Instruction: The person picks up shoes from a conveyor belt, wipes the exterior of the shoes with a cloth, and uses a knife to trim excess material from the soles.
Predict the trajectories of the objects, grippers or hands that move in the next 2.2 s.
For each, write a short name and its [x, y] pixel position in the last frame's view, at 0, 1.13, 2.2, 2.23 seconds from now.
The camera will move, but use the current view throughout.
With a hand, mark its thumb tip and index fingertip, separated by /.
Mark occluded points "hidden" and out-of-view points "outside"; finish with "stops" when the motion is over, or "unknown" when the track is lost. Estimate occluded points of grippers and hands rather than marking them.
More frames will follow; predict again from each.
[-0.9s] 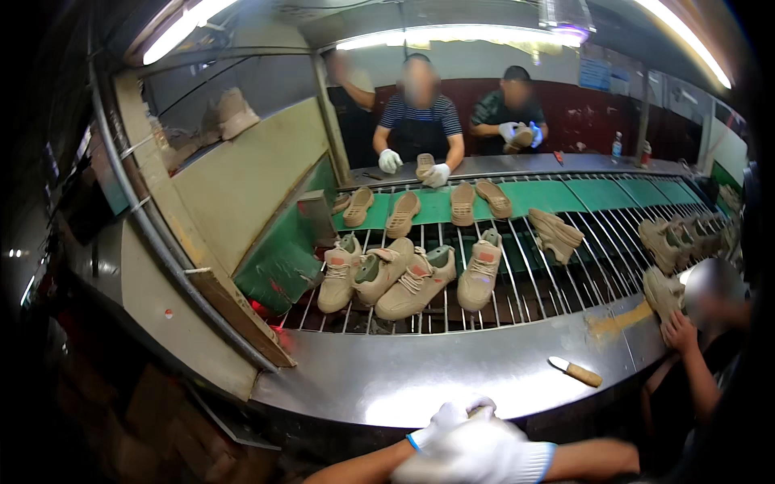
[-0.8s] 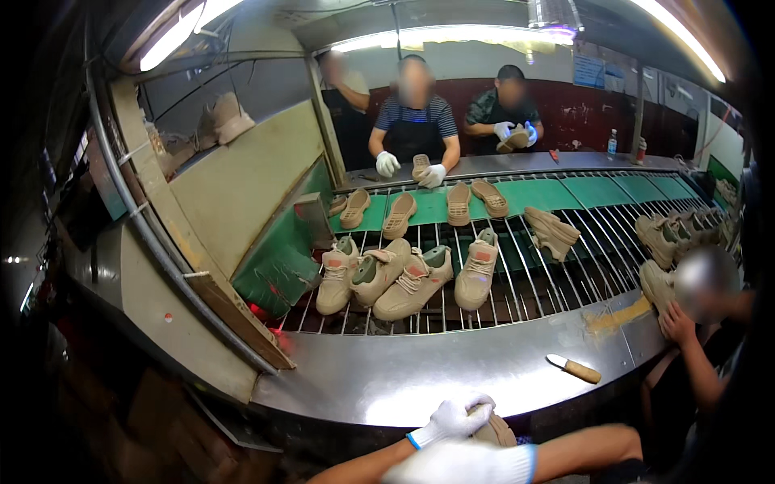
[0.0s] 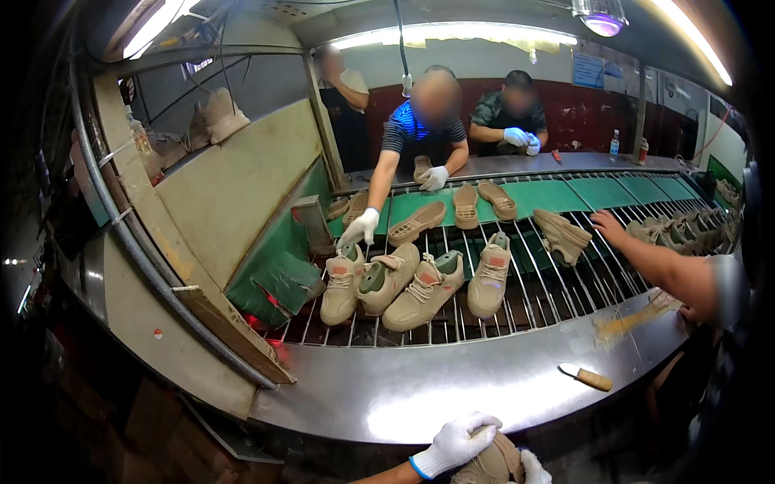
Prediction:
beige lace-up sneaker: [489, 463] [479, 466] [472, 466] [472, 466]
right hand: [504, 483]/[522, 451] [504, 449]/[513, 418] [495, 453]/[503, 430] [496, 449]/[501, 428]

